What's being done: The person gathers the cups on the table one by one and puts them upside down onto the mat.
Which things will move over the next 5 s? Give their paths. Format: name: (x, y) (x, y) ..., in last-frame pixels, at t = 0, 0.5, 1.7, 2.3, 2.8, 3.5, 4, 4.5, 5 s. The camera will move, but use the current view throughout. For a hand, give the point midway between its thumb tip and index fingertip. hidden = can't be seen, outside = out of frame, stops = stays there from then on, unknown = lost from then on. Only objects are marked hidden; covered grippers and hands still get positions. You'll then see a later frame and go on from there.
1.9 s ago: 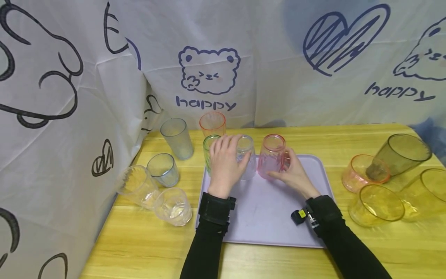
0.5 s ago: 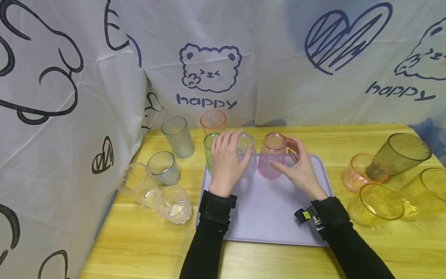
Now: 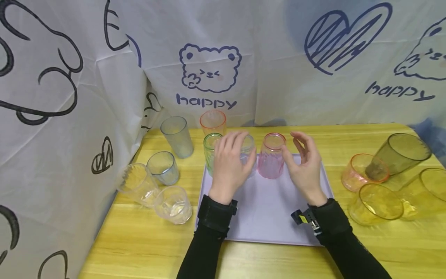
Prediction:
tall clear glass: (141, 185) (141, 185) (141, 185) (144, 183) (156, 179) (153, 175) (157, 160) (195, 149) (239, 148)
left hand: (248, 141) (230, 146) (143, 164) (146, 165) (159, 164) (154, 165) (156, 153) (189, 143) (223, 139)
right hand: (282, 141) (251, 148) (203, 165) (205, 167) (206, 168) (208, 169) (216, 165) (237, 152) (268, 143)

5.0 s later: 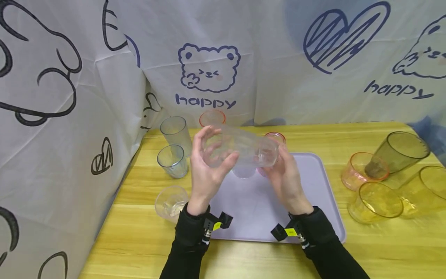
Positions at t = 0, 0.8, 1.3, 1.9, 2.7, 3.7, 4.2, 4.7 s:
tall clear glass: (239, 148) (266, 154) (274, 155) (277, 154) (294, 157) (311, 153) (308, 154) (303, 156)
left hand: (223, 139) (247, 146) (256, 157) (259, 158) (276, 164) (268, 158) stops
right hand: (267, 142) (280, 140) (288, 141) (295, 136) (296, 139) (307, 137) (301, 140) (295, 144)

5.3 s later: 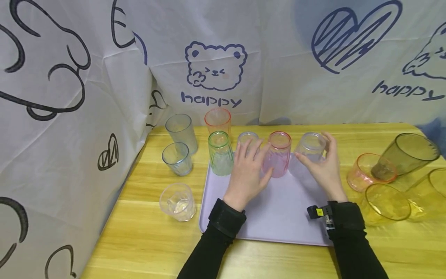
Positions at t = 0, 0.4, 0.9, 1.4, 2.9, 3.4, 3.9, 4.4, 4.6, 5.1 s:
left hand: (268, 155) (272, 152) (273, 152) (274, 151) (245, 149) (221, 149) (189, 126) (184, 118) (182, 119) (183, 123)
right hand: (304, 143) (302, 140) (301, 141) (302, 141) (272, 145) (248, 148) (227, 140) (217, 137) (215, 138) (212, 141)

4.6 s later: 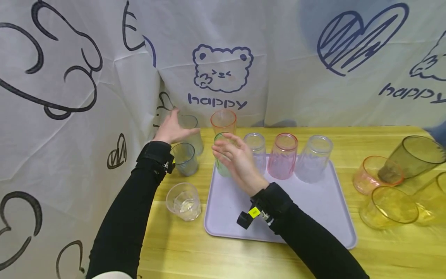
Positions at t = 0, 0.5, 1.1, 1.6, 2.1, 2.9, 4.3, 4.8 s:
tall blue-grey textured glass: (190, 135) (190, 135) (190, 134) (186, 118) (194, 107) (252, 139) (285, 158) (279, 161)
left hand: (189, 120) (190, 124) (190, 124) (186, 110) (191, 102) (236, 134) (265, 159) (259, 161)
right hand: (221, 139) (218, 142) (216, 143) (220, 143) (235, 139) (283, 138) (304, 142) (296, 142)

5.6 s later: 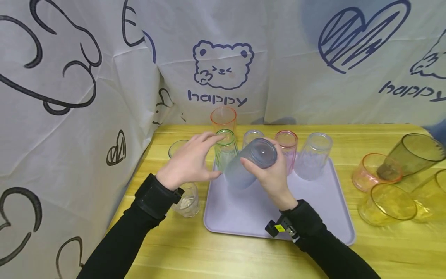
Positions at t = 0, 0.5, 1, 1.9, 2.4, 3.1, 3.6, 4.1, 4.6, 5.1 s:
tall blue-grey textured glass: (250, 164) (230, 169) (223, 175) stops
left hand: (222, 155) (210, 157) (208, 154) (215, 154) (216, 155) (215, 154) (215, 154) (213, 148) (216, 130) (223, 108)
right hand: (248, 151) (222, 159) (215, 163) (223, 170) (224, 170) (224, 170) (225, 169) (232, 159) (244, 135) (256, 122)

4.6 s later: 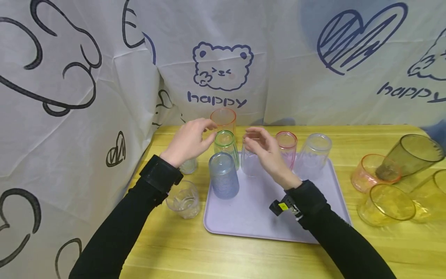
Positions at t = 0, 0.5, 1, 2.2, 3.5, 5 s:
tall orange-pink glass: (224, 122) (224, 122) (225, 123) (203, 136) (201, 128) (252, 125)
left hand: (215, 131) (222, 109) (227, 113) (205, 119) (205, 120) (240, 122)
right hand: (244, 136) (256, 123) (255, 125) (238, 130) (240, 135) (271, 135)

